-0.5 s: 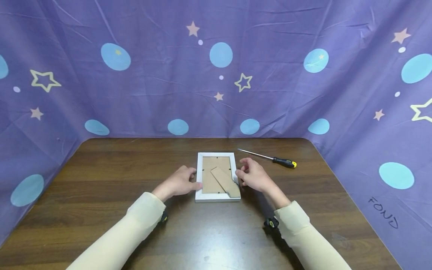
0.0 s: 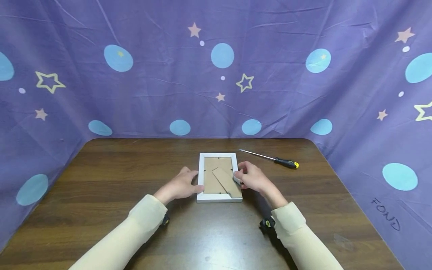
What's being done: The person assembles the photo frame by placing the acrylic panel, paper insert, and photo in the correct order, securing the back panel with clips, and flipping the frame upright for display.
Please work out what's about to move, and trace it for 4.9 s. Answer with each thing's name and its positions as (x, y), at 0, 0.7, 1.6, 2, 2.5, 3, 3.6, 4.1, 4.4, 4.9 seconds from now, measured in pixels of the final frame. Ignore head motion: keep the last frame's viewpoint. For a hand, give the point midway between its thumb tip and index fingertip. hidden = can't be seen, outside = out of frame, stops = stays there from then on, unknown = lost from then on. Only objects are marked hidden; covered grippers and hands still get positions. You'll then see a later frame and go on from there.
white photo frame: (219, 176) (218, 176) (214, 169) (214, 167) (214, 165) (217, 164) (224, 165) (228, 166) (227, 167) (228, 170)
left hand: (195, 179) (195, 179) (196, 169) (198, 165) (203, 165) (212, 168) (223, 172) (229, 178) (232, 181) (236, 186)
right hand: (231, 170) (230, 169) (235, 162) (234, 157) (233, 154) (234, 153) (239, 150) (240, 150) (240, 151) (240, 154)

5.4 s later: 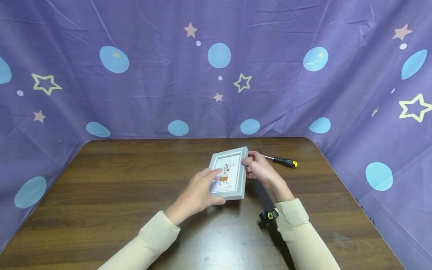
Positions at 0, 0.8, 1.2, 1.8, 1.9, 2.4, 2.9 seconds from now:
white photo frame: (226, 173) (223, 175) (221, 176) (218, 175) (218, 175) (215, 174) (213, 173)
left hand: (219, 185) (205, 189) (201, 188) (198, 187) (197, 187) (195, 186) (194, 184)
right hand: (239, 156) (234, 161) (232, 164) (230, 166) (230, 166) (227, 167) (225, 169)

